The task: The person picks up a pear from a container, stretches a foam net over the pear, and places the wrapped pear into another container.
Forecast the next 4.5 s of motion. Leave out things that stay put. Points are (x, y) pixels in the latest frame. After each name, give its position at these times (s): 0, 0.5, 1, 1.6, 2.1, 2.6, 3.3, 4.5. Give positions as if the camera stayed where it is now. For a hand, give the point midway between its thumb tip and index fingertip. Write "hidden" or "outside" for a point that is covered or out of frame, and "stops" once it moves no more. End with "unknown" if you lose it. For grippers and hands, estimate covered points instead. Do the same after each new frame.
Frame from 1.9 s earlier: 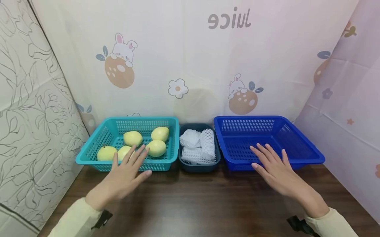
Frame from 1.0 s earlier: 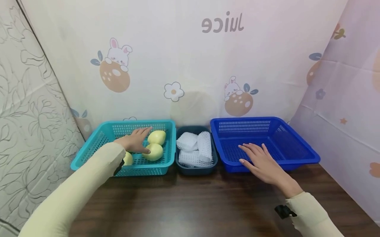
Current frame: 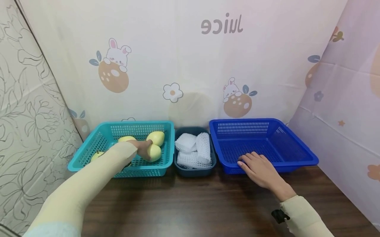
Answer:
yellow pear: (153, 153) (153, 153) (152, 152) (142, 141) (140, 141) (148, 144) (168, 158) (190, 191)
left hand: (157, 153) (157, 152) (157, 151) (148, 140) (147, 135) (156, 141) (178, 154) (201, 190)

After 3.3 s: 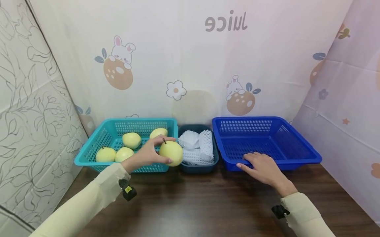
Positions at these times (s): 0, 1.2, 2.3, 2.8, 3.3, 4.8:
yellow pear: (170, 153) (192, 186) stops
left hand: (180, 150) (202, 186) (205, 187) stops
right hand: (247, 163) (247, 162) (247, 162) (247, 162) (243, 153) (207, 153)

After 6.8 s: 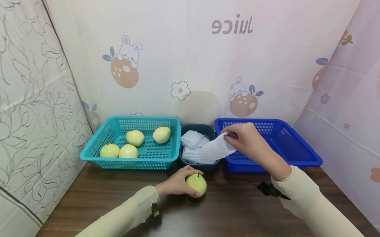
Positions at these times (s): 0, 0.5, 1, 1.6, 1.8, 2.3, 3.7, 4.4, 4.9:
white foam net: (217, 149) (218, 160) (217, 159) (210, 157) (209, 156) (202, 156) (199, 160) (197, 170) (196, 176)
left hand: (207, 185) (206, 184) (198, 164) (199, 158) (200, 154) (196, 149) (198, 152) (195, 161) (193, 167)
right hand: (229, 137) (229, 148) (229, 147) (223, 145) (222, 146) (215, 147) (212, 151) (211, 161) (210, 169)

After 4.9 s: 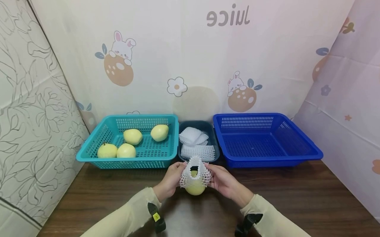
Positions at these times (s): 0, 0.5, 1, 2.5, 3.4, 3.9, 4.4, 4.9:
yellow pear: (195, 184) (195, 184) (195, 184) (195, 179) (196, 167) stops
left hand: (192, 165) (192, 170) (190, 174) (190, 170) (194, 162) stops
right hand: (209, 167) (209, 173) (210, 178) (208, 173) (205, 163) (204, 162) (211, 158) (200, 165)

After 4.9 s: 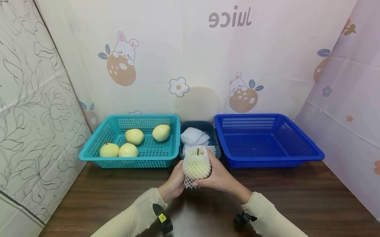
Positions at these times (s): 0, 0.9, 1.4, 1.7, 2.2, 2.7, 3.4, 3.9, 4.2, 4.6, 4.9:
yellow pear: (197, 167) (199, 159) (227, 122) (244, 110) (259, 115) (262, 123) (259, 131) (256, 134) (260, 135) stops
white foam net: (197, 167) (199, 160) (227, 122) (244, 111) (258, 115) (260, 123) (258, 131) (255, 134) (259, 135) stops
left hand: (196, 160) (198, 159) (177, 145) (171, 147) (177, 159) stops
right hand: (201, 165) (204, 157) (233, 122) (250, 111) (266, 117) (269, 125) (266, 134) (263, 136) (265, 132) (263, 122) (255, 124)

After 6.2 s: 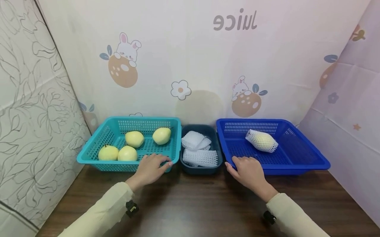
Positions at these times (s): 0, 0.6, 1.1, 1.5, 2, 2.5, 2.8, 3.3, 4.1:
yellow pear: (161, 136) (161, 136) (161, 136) (161, 136) (163, 136) (163, 135) (163, 135) (165, 125) (181, 137)
left hand: (177, 164) (172, 145) (169, 127) (170, 128) (170, 133) (169, 133) (169, 135) (173, 126) (188, 136)

